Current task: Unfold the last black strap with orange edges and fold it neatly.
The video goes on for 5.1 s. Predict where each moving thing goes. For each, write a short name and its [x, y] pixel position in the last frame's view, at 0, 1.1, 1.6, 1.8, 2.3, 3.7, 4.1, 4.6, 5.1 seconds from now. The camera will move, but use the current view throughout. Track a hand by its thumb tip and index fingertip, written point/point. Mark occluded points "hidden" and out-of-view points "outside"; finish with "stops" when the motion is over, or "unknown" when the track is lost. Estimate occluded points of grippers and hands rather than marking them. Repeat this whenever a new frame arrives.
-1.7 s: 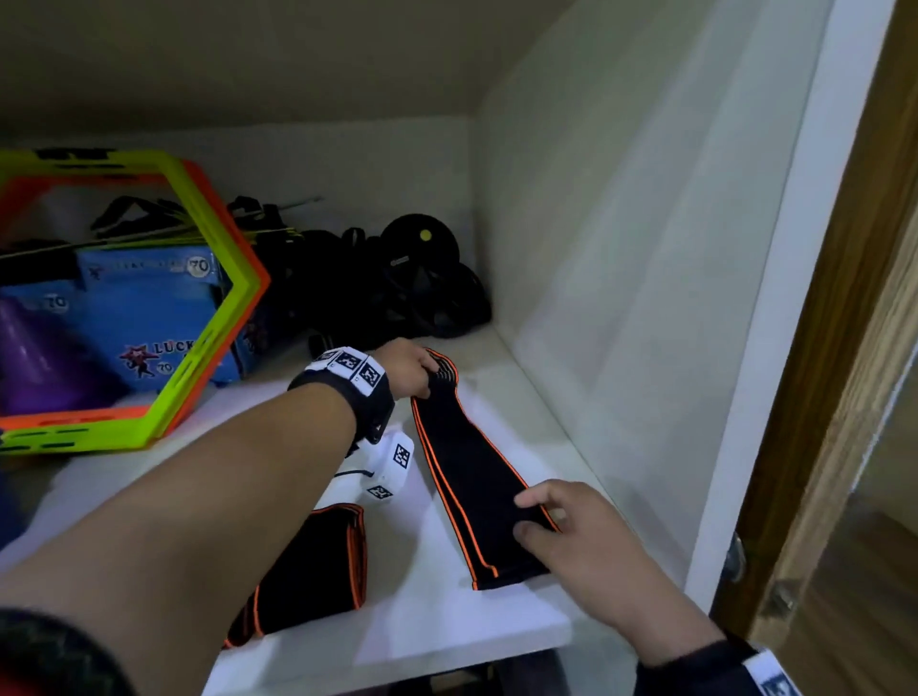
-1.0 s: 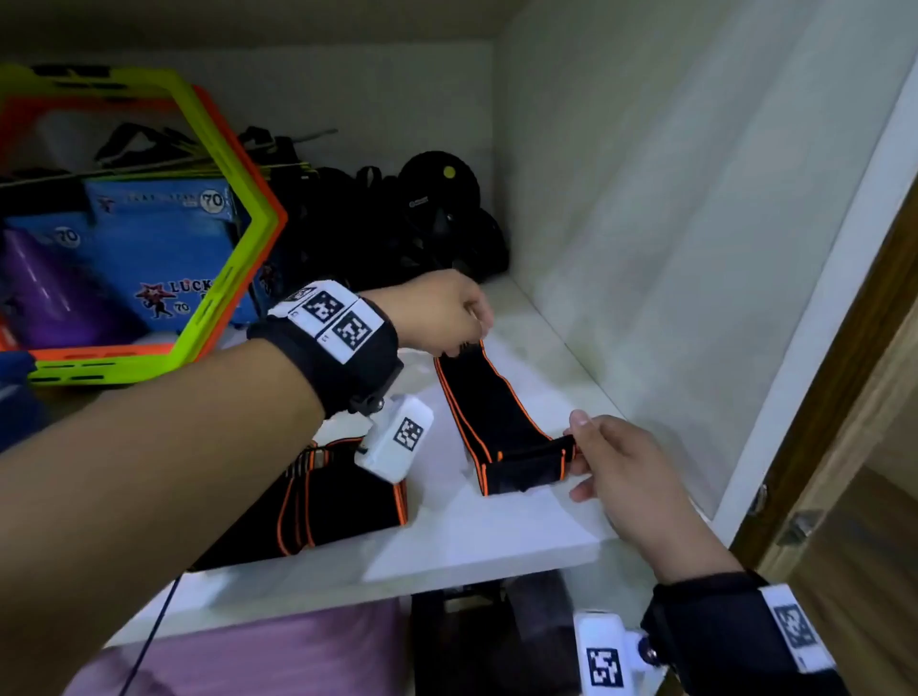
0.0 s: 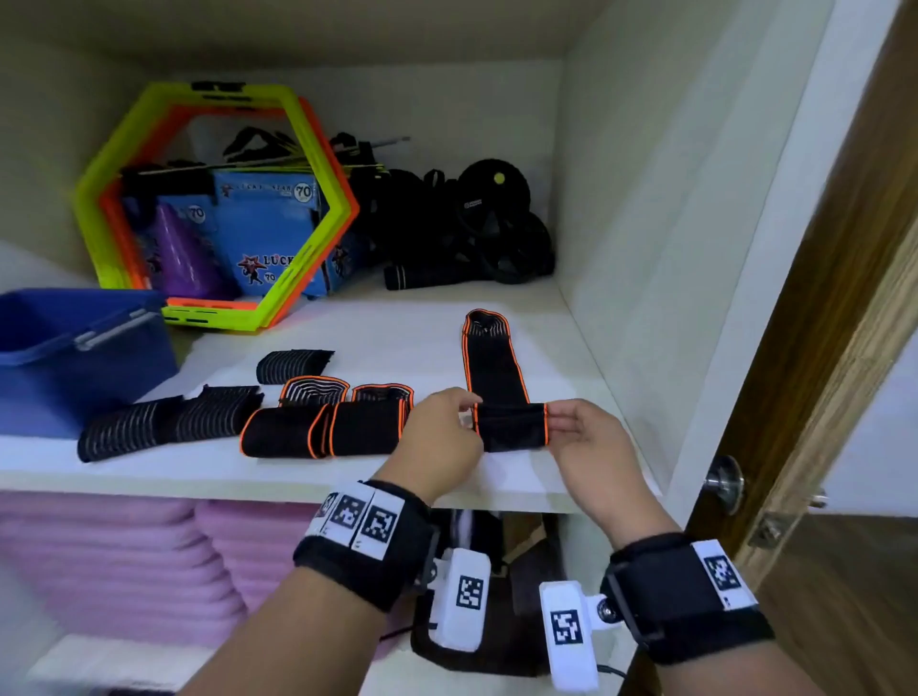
black strap with orange edges: [501, 390] [520, 400] [516, 402] [510, 401] stops
left hand: [476, 433]/[494, 414] [492, 442]/[492, 426] [505, 466]/[499, 432] [490, 457]/[495, 435] [485, 425]/[472, 462] [483, 423]/[479, 449] [487, 421]/[480, 444] [494, 429]/[485, 436] [486, 444]/[500, 399]
right hand: [561, 444]/[537, 419] [547, 440]/[534, 428] [534, 468]/[538, 425] [542, 452]/[536, 435] [546, 430]/[582, 468] [551, 419]/[578, 455] [547, 424]/[579, 449] [550, 416]/[555, 394] [524, 430]/[529, 419]

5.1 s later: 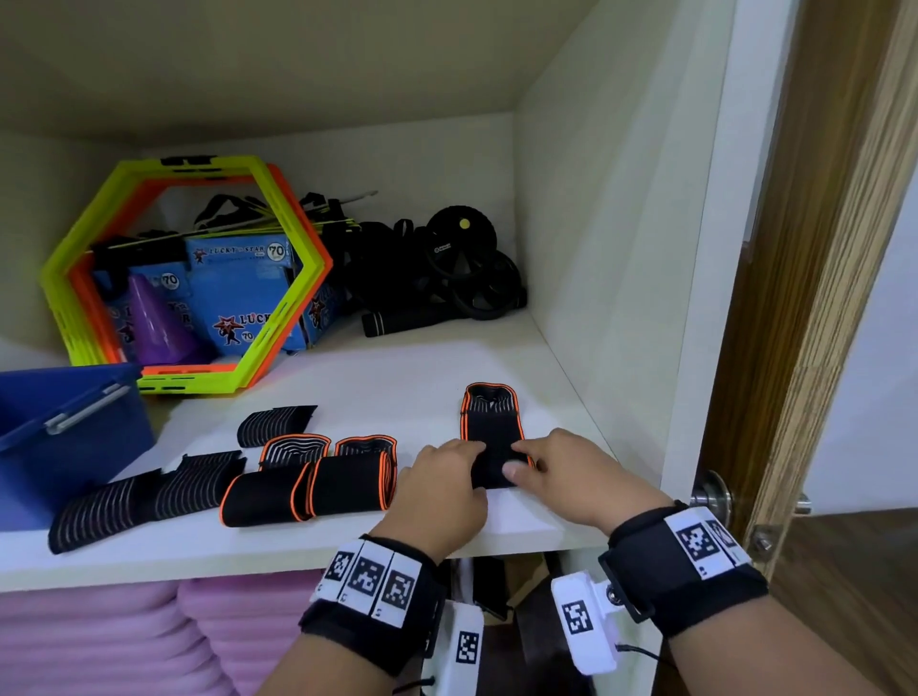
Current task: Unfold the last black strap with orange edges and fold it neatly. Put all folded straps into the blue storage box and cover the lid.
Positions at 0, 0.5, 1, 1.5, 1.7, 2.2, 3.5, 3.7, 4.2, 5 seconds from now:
black strap with orange edges: [493, 436] [497, 437] [499, 447] [499, 441] [499, 448] [465, 451] [322, 408] stops
black strap with orange edges: [270, 487] [270, 487] [270, 487] [270, 487] [270, 487] [270, 487] [243, 493] [253, 497] [266, 491] [266, 491]
black strap with grey stripes: [103, 511] [103, 511] [103, 511] [103, 511] [103, 511] [103, 511] [122, 500] [130, 497] [118, 499] [118, 499]
blue storage box: [65, 441] [65, 441] [65, 441] [65, 441] [65, 441] [65, 441] [65, 441] [65, 441] [65, 441] outside
left hand: [474, 486]/[485, 439] [467, 449]/[453, 440] [470, 444]/[462, 446] [485, 475]/[494, 452] [473, 464]/[481, 468] [310, 463]/[321, 461] [84, 549]/[99, 523] [79, 540]/[103, 512] outside outside
right hand: [510, 468]/[516, 456] [530, 446]/[548, 481] [529, 444]/[553, 460] [538, 484]/[506, 469] [534, 456]/[518, 439] [494, 435]/[488, 432] [250, 497]/[262, 463] [261, 500]/[263, 466] [255, 414]/[261, 392] [267, 436]/[268, 410]

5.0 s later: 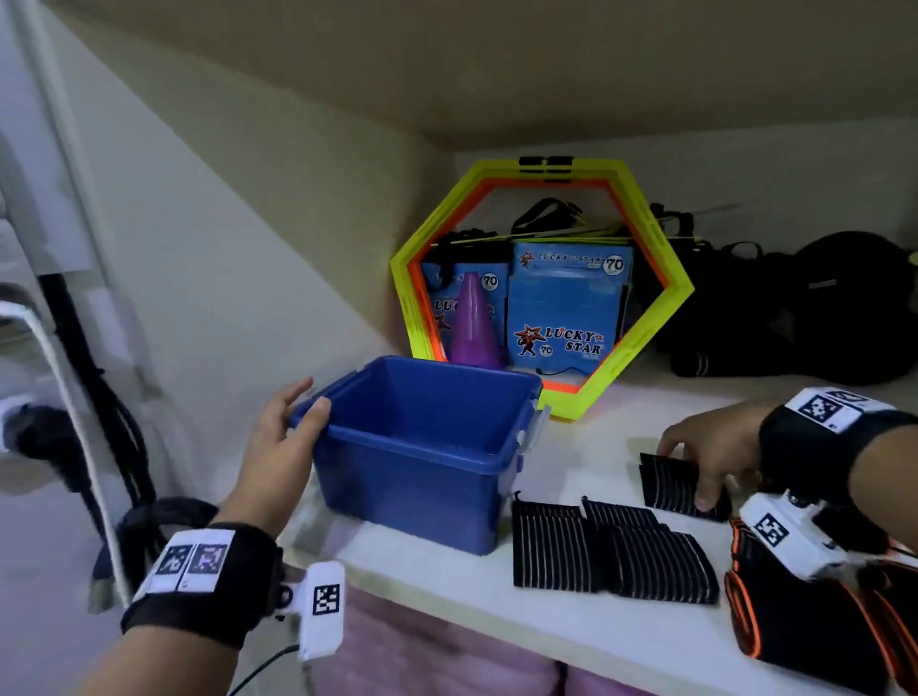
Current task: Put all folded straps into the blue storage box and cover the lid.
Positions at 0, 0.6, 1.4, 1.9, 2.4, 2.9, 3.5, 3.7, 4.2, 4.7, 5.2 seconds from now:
black strap with grey stripes: [683, 487] [623, 378] [402, 414] [409, 439] stops
black strap with grey stripes: [653, 554] [653, 554] [653, 554] [653, 554] [653, 554] [644, 552] [637, 445] [563, 337] [456, 411] [450, 445] [451, 451]
blue storage box: [422, 451] [420, 450] [438, 458] [437, 457] [413, 447] [404, 444] [410, 447] [416, 449] [423, 454] [433, 454] [436, 457]
left hand: [325, 398]/[316, 379] [316, 409]/[320, 387] [322, 416]/[322, 386] [319, 418]/[319, 388] [319, 416]/[321, 392] [291, 402]/[309, 387] [311, 413]/[319, 384] [310, 417]/[318, 385] [306, 409]/[317, 383] [312, 413]/[318, 384] [312, 417]/[315, 386]
right hand: [711, 510]/[670, 464] [631, 370]/[627, 379] [409, 408]/[421, 404] [410, 412]/[428, 408] [635, 446]/[613, 430] [660, 581]/[611, 510] [629, 461]/[630, 451] [555, 333]/[569, 330] [449, 402]/[454, 391] [467, 421]/[462, 412] [460, 438]/[461, 431]

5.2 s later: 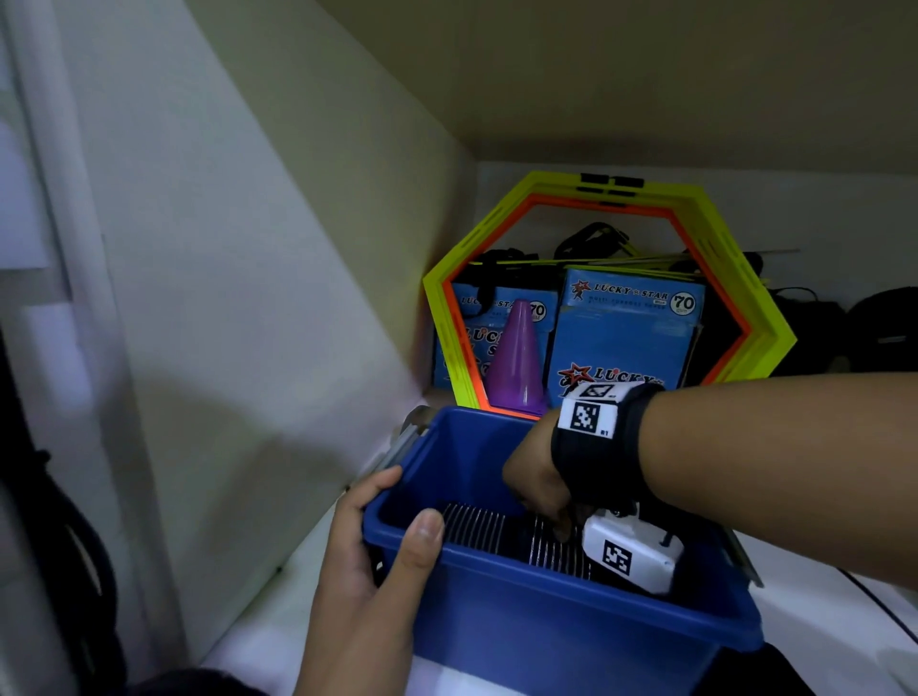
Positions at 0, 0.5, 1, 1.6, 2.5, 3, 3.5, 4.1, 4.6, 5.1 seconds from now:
black strap with grey stripes: [561, 550] [662, 596] stops
black strap with grey stripes: [760, 673] [760, 673] [760, 673] [778, 677] [616, 549] [581, 564] [552, 576] stops
blue storage box: [556, 567] [560, 576] [524, 549] [526, 551] [714, 644] [726, 642] [716, 651] [561, 590] [545, 584] [531, 579]
left hand: [431, 539]/[404, 470] [411, 462]/[425, 459] [397, 482]/[406, 447] [403, 485]/[421, 448] [582, 648]/[523, 504] [571, 649]/[527, 507] [598, 616]/[517, 503] [432, 517]/[470, 503] unknown
right hand: [558, 526]/[562, 516] [613, 473]/[609, 453] [800, 691]/[719, 599] outside/[758, 666] [644, 551]/[633, 520] unknown

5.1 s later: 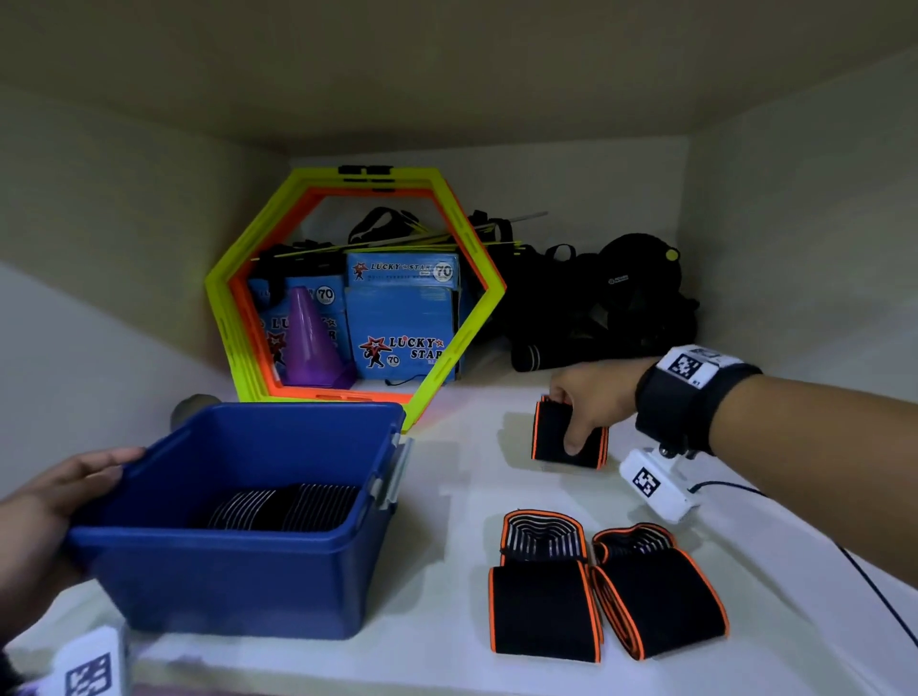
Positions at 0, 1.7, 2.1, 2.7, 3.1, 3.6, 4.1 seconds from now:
black strap with orange edges: [569, 433] [293, 525] stops
black strap with orange edges: [658, 593] [658, 593] [658, 593] hidden hidden hidden [344, 375]
right hand: [570, 460]/[564, 421] [273, 514]/[283, 492] [425, 410]/[411, 404] unknown

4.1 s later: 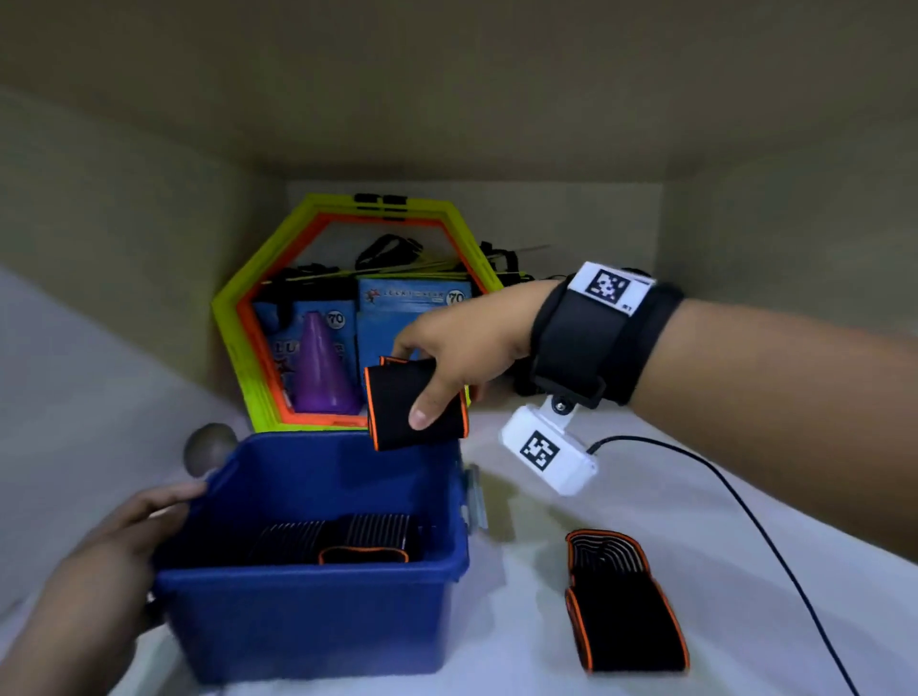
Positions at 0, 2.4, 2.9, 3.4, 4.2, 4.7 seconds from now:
black strap with orange edges: [416, 403] [267, 531] stops
black strap with orange edges: [624, 606] hidden hidden [455, 386] [364, 529] [370, 527]

